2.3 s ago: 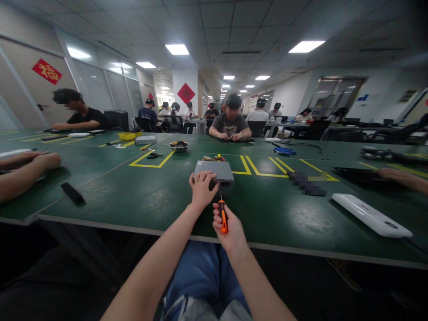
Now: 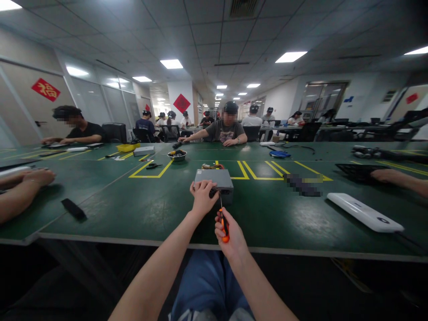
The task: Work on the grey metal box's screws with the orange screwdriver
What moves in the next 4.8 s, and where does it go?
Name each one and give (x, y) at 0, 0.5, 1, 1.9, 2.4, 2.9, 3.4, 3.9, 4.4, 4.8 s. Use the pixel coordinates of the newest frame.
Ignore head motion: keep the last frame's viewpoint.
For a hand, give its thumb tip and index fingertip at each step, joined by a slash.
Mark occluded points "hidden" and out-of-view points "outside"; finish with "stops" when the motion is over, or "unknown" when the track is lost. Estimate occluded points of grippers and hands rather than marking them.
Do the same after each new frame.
orange and black screwdriver: (223, 221) (224, 226) (225, 225) (232, 229) (238, 227) (239, 228) (241, 224) (239, 220) stops
right hand: (222, 209)/(221, 213) (224, 215)/(223, 219) (225, 215)/(222, 218) (232, 219)/(228, 221) (238, 218)/(235, 220) (238, 219)/(236, 220) (239, 217)/(241, 218) (239, 212)/(237, 213) (236, 209)/(233, 212) (236, 210)/(232, 211)

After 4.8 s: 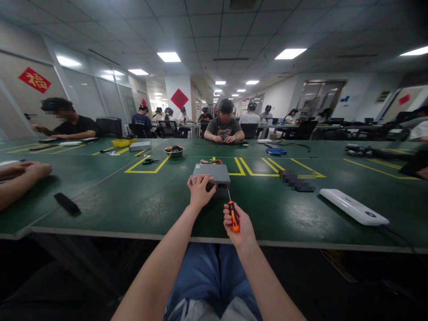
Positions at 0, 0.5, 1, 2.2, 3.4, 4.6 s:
orange and black screwdriver: (233, 212) (231, 212) (230, 213) (230, 213) (223, 214) (221, 212)
right hand: (231, 204)/(228, 205) (231, 203)/(227, 204) (230, 205)/(226, 204) (230, 204)/(227, 205) (222, 202)/(218, 208) (218, 201)/(218, 206)

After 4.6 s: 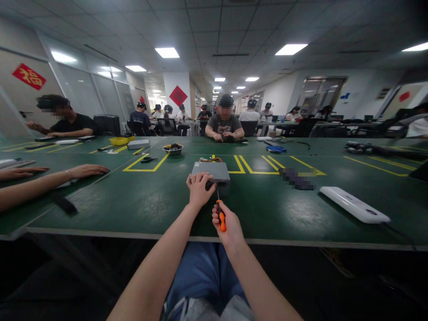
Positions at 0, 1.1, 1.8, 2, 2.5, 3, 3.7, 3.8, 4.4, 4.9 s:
orange and black screwdriver: (220, 211) (218, 211) (220, 211) (220, 211) (219, 211) (226, 213) (232, 212) stops
right hand: (217, 199)/(217, 205) (218, 199)/(215, 205) (218, 198)/(217, 206) (217, 199)/(217, 206) (218, 200)/(217, 205) (226, 202)/(223, 207) (232, 203)/(229, 206) (231, 202)/(230, 206) stops

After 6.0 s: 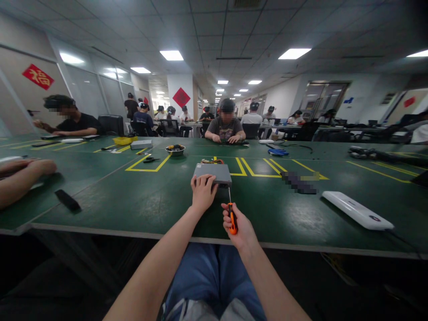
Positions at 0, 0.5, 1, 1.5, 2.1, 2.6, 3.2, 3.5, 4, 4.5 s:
right hand: (232, 204)/(227, 206) (231, 204)/(228, 206) (232, 204)/(227, 206) (231, 204)/(229, 207) (230, 205)/(229, 207) (231, 205)/(228, 207) (231, 205)/(227, 206) (231, 204)/(226, 207) (224, 203)/(219, 208) (221, 202)/(220, 207)

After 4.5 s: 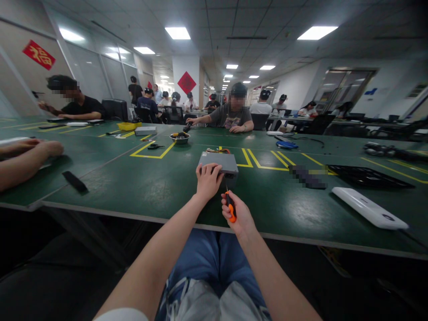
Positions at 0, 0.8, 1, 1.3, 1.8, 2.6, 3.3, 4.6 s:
orange and black screwdriver: (229, 202) (225, 201) (225, 202) (225, 202) (223, 201) (226, 202) (226, 202) (238, 204)
right hand: (226, 191)/(226, 196) (225, 191)/(222, 195) (226, 192)/(222, 194) (226, 192)/(221, 194) (226, 193)/(220, 193) (225, 192)/(223, 194) (224, 189)/(222, 194) (238, 194)/(234, 195)

